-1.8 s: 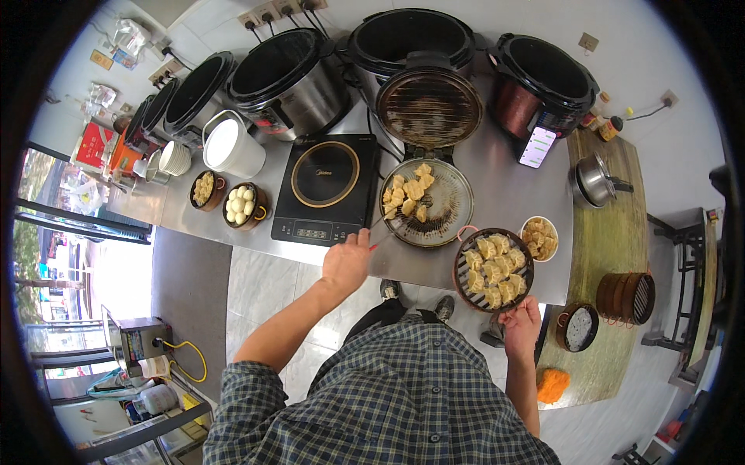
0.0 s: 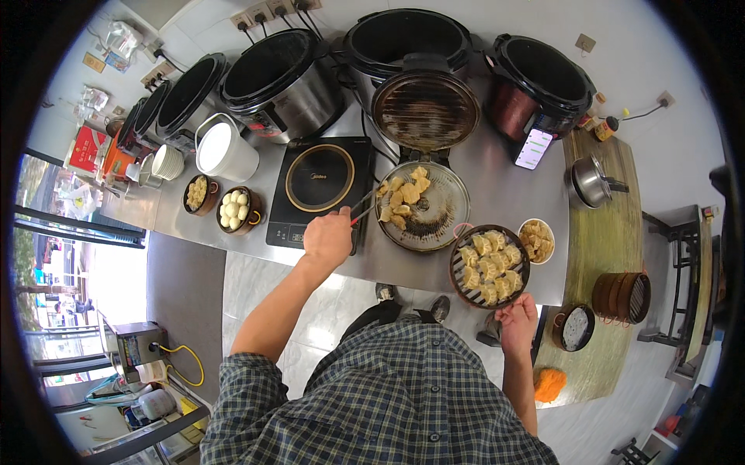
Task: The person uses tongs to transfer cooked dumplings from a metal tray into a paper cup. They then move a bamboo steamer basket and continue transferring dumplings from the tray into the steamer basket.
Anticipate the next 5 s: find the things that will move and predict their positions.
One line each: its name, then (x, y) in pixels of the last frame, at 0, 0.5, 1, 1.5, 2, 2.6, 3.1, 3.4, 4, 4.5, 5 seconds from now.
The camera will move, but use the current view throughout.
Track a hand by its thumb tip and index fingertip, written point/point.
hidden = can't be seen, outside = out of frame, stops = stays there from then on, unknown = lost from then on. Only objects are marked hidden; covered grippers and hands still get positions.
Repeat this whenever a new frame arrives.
red-handled metal tongs: (364, 206) (395, 196) (388, 211) (399, 223) (442, 252) (448, 246) (431, 235) (421, 233) (418, 232) (425, 226) (407, 242)
bamboo steamer basket: (489, 266) (495, 269) (492, 262) (485, 236) (480, 221) (480, 216) (476, 204) (476, 196) (488, 199) stops
perforated white steamer liner: (489, 266) (495, 269) (491, 262) (485, 236) (478, 222) (475, 216) (467, 202) (465, 195) (475, 195) stops
batch of steamed dumplings: (490, 266) (496, 268) (491, 261) (486, 235) (478, 219) (474, 214) (466, 197) (465, 193) (475, 194) stops
single dumpling: hidden hidden hidden hidden hidden hidden (459, 223) (436, 208) (428, 212) (426, 217) (424, 223)
left hand: (345, 229)/(345, 219) (368, 206)/(368, 195) (376, 216)/(375, 198) (393, 236)/(391, 212) (403, 277)/(418, 243) (418, 271)/(424, 243) (417, 265)/(415, 243) (408, 262)/(406, 253) (410, 256)/(410, 257) (414, 256)/(407, 244) (379, 271)/(384, 244)
right hand: (512, 303)/(515, 304) (517, 308)/(519, 307) (515, 299)/(517, 301) (515, 261)/(512, 266) (516, 238)/(514, 241) (511, 212)/(508, 219) (498, 183)/(505, 187) (496, 175)/(504, 178) (511, 175)/(519, 179) stops

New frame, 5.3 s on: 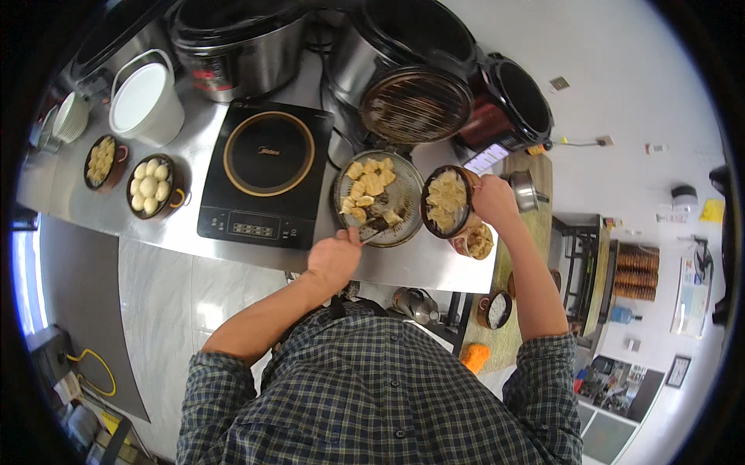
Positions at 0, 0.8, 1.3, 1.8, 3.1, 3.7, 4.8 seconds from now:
red-handled metal tongs: (369, 232) (377, 228) (363, 218) (419, 231) (370, 227) (376, 222) (373, 217)
bamboo steamer basket: (449, 202) (445, 199) (446, 200) (445, 205) (470, 205) (431, 260) (431, 255)
perforated white steamer liner: (446, 200) (441, 197) (442, 198) (441, 202) (410, 201) (410, 201) (399, 192)
batch of steamed dumplings: (446, 199) (441, 196) (442, 197) (439, 199) (410, 196) stops
single dumpling: (392, 217) (379, 204) (381, 206) (377, 205) (377, 205) (377, 205) hidden
left hand: (352, 255)/(349, 235) (357, 251)/(351, 229) (351, 246)/(341, 233) (403, 260)/(391, 232) (349, 259)/(343, 228) (348, 233)/(361, 213) (351, 243)/(358, 223)
right hand: (478, 187)/(482, 191) (473, 182)/(476, 185) (474, 183)/(477, 187) (472, 188)/(476, 194) (501, 199)/(503, 203) (449, 290)/(449, 287) (404, 197)/(404, 196)

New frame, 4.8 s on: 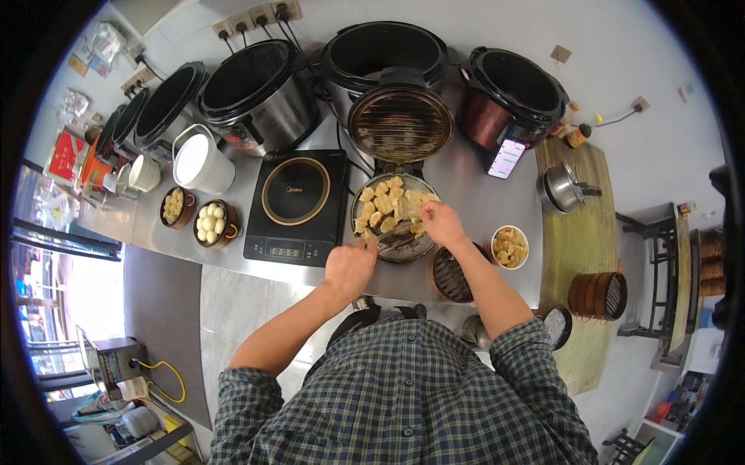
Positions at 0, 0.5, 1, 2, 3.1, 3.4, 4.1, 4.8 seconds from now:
red-handled metal tongs: (382, 234) (393, 230) (400, 221) (393, 259) (401, 278) (403, 276) (378, 262) (397, 241)
perforated white steamer liner: (418, 210) (419, 205) (417, 195) (475, 271) (463, 262) (461, 263) stops
left hand: (363, 259)/(367, 241) (373, 249)/(374, 232) (383, 242)/(385, 223) (378, 277)/(376, 248) (382, 297)/(382, 268) (385, 301)/(381, 271) (372, 277)/(364, 254) (388, 253)/(382, 230)
right hand: (423, 214)/(425, 213) (424, 200)/(428, 200) (425, 186)/(427, 189) (499, 263)/(502, 260) (446, 282)/(453, 267) (449, 269)/(450, 262) (446, 262)/(446, 256) (455, 279)/(455, 275)

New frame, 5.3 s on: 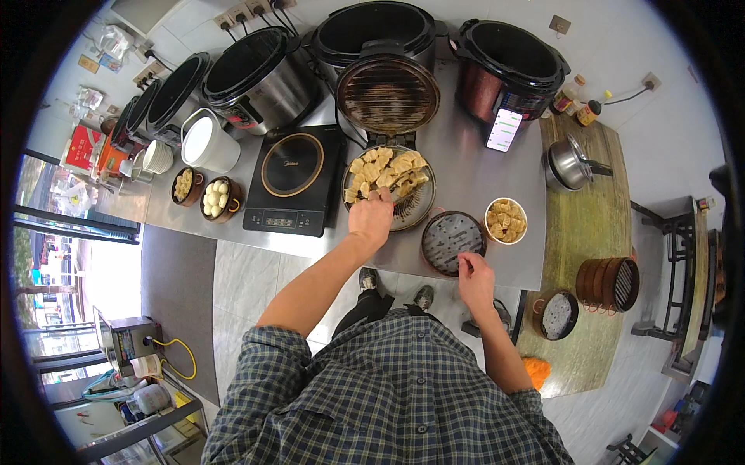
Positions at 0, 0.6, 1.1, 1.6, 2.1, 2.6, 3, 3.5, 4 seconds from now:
red-handled metal tongs: (393, 192) (378, 202) (358, 203) (341, 219) (346, 216) (352, 225) (374, 226) (339, 208) (338, 202)
single dumpling: hidden hidden (357, 204) (357, 204) (359, 206) (375, 220) (399, 221) (360, 207) (358, 203)
left hand: (380, 212)/(378, 194) (363, 225)/(364, 202) (332, 224)/(335, 207) (323, 240)/(321, 223) (322, 235)/(323, 223) (329, 247)/(326, 234) (352, 244)/(349, 229) (316, 225)/(312, 215) (313, 220)/(314, 211)
right hand: (462, 260)/(462, 256) (462, 270)/(463, 265) (467, 273)/(467, 268) (444, 268)/(443, 263) (396, 264)/(397, 259) (408, 271)/(409, 266) (424, 272)/(423, 266) (428, 277)/(428, 272) (429, 273)/(429, 268)

